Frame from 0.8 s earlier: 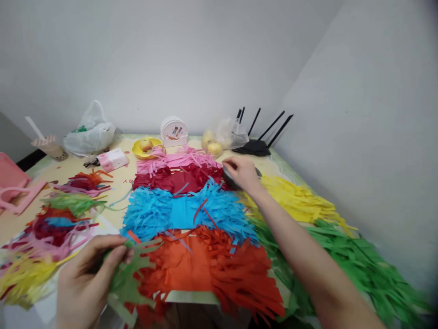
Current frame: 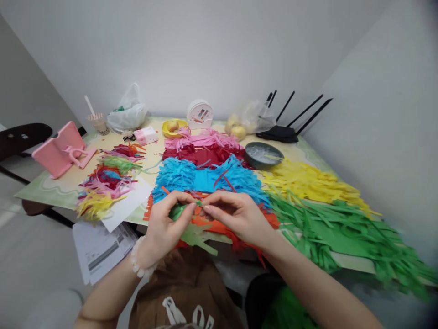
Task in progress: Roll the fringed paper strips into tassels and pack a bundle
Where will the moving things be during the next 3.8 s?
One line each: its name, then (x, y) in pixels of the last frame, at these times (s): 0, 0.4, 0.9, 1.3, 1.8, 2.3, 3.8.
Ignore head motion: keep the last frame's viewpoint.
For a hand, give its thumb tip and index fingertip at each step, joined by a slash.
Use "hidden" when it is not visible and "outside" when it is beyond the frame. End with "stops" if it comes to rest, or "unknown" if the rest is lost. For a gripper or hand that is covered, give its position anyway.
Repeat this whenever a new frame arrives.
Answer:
green paper tassel: (190, 227) (186, 227) (189, 222) (190, 226) (190, 227) (193, 235) (187, 235)
right hand: (203, 208)/(199, 211) (199, 208)/(197, 211) (200, 200)/(199, 203) (197, 203)/(196, 205) (198, 205)/(196, 207) (199, 205)/(199, 211) (191, 205)/(192, 208)

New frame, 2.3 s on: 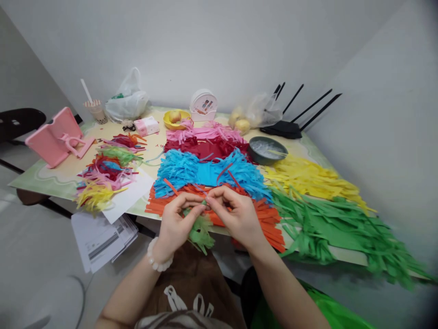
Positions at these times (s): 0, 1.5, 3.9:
left hand: (205, 206)/(202, 203) (197, 204)/(198, 206) (283, 264)/(289, 274)
right hand: (207, 199)/(207, 204) (199, 198)/(199, 202) outside

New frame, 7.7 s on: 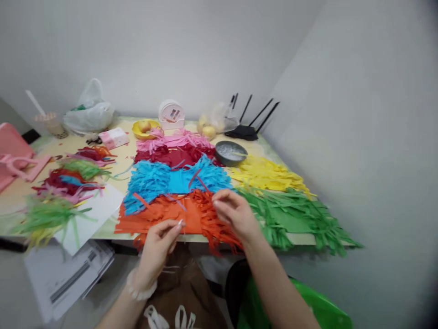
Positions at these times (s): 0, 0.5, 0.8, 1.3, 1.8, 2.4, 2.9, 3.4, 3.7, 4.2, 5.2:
green paper tassel: (51, 216) (51, 216) (51, 216) (51, 216) (51, 216) (51, 216) (43, 221) (55, 199) (62, 184) outside hidden
bunch of multicolored paper tassels: (67, 186) (67, 186) (67, 186) (67, 186) (67, 186) (67, 186) (67, 186) (63, 190) (62, 187) (20, 193) (153, 260)
thin white string: (179, 226) (172, 229) (177, 230) (177, 227) (172, 247) (162, 265) (166, 257) (163, 267) (161, 266) (161, 263) (173, 217)
left hand: (183, 227)/(183, 230) (165, 227)/(165, 235) (166, 233)/(164, 240) (167, 234)/(165, 243) (158, 231)/(157, 238) (151, 250)/(153, 261) (88, 220)/(94, 208) (78, 206)/(87, 202) (87, 199)/(90, 189) (15, 182)/(14, 181) (170, 237)/(163, 232)
right hand: (214, 196)/(212, 199) (174, 233)/(168, 230) (181, 228)/(177, 232) (179, 222)/(175, 226) (171, 249)/(168, 255) (157, 245)/(154, 248) (172, 238)/(172, 242) (163, 240)/(162, 243) (161, 240)/(160, 244) (161, 234)/(162, 236) (165, 222)/(168, 227)

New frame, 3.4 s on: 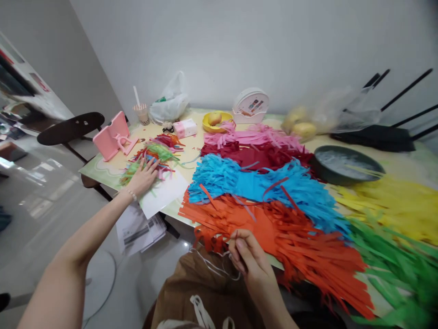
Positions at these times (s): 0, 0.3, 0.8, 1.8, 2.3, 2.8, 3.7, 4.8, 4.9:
green paper tassel: (139, 167) (144, 157) (110, 145) hidden hidden hidden hidden hidden hidden
bunch of multicolored paper tassels: (147, 162) (146, 160) (125, 158) (254, 262) (242, 244) (242, 246) (248, 257) (237, 253) (254, 268)
thin white string: (219, 260) (217, 258) (219, 256) (261, 224) (261, 228) (272, 229) (295, 232) (253, 235) hidden
left hand: (153, 177)/(159, 176) (159, 173)/(161, 166) (124, 149)/(123, 149) (261, 243)/(244, 231) (238, 227)/(237, 219) (231, 231)/(237, 224) (242, 237)/(238, 236) (228, 236)/(226, 233) (246, 246)/(243, 241)
right hand: (236, 238)/(230, 239) (234, 237)/(227, 239) (236, 232)/(231, 232) (261, 224)/(260, 230) (267, 241)/(251, 225) (264, 241)/(247, 226) (319, 225)/(311, 230) (261, 233)/(250, 238) (257, 232)/(242, 231)

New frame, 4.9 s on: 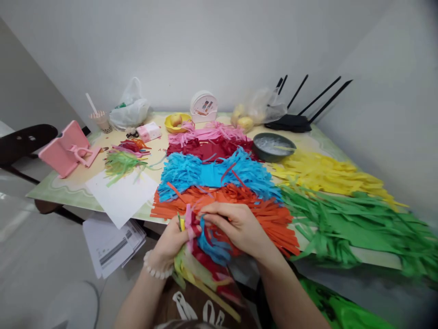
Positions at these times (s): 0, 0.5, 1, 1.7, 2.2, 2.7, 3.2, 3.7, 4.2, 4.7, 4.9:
bunch of multicolored paper tassels: (198, 242) (190, 231) (190, 230) (191, 229) (192, 229) (192, 229) (196, 226) (200, 243) (197, 241) (187, 239) (196, 244)
left hand: (202, 229)/(202, 225) (201, 221)/(195, 213) (189, 223)/(196, 211) (189, 223)/(194, 212) (188, 223)/(194, 215) (190, 224)/(197, 215) (192, 226)/(203, 222) (202, 225)/(201, 216) (201, 229)/(201, 229) (188, 221)/(189, 222) (202, 221)/(200, 226)
right hand: (206, 214)/(197, 216) (202, 222)/(199, 201) (202, 222)/(197, 201) (204, 221)/(198, 202) (204, 222)/(197, 201) (203, 219)/(197, 202) (203, 216)/(200, 212) (215, 210)/(211, 209) (204, 213)/(202, 216) (204, 213)/(201, 218) (209, 211)/(201, 213)

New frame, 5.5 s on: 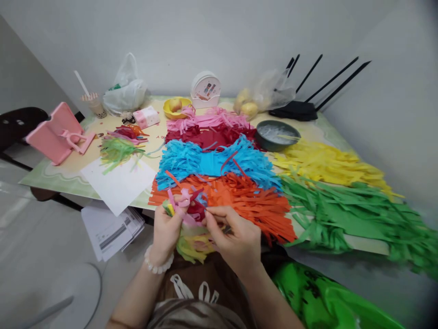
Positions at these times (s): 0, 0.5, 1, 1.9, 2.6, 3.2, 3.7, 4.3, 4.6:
bunch of multicolored paper tassels: (192, 221) (193, 222) (198, 224) (188, 232) (193, 228) (196, 224) (199, 226) (201, 234) (200, 238)
thin white string: hidden hidden hidden hidden hidden hidden hidden (224, 212) (208, 210)
left hand: (187, 202)/(188, 199) (193, 211)/(196, 211) (194, 221)/(202, 222) (158, 209)/(164, 207) (195, 208)/(194, 205) (195, 209)/(198, 203) (202, 217)/(207, 214) (205, 224)/(208, 223) (197, 223)/(202, 210)
right hand: (209, 214)/(203, 217) (206, 209)/(205, 207) (204, 212)/(202, 217) (208, 207)/(206, 211) (209, 215)/(208, 221) (206, 212)/(205, 211) (203, 212)/(201, 210) (236, 200)/(233, 204) (217, 212)/(215, 211)

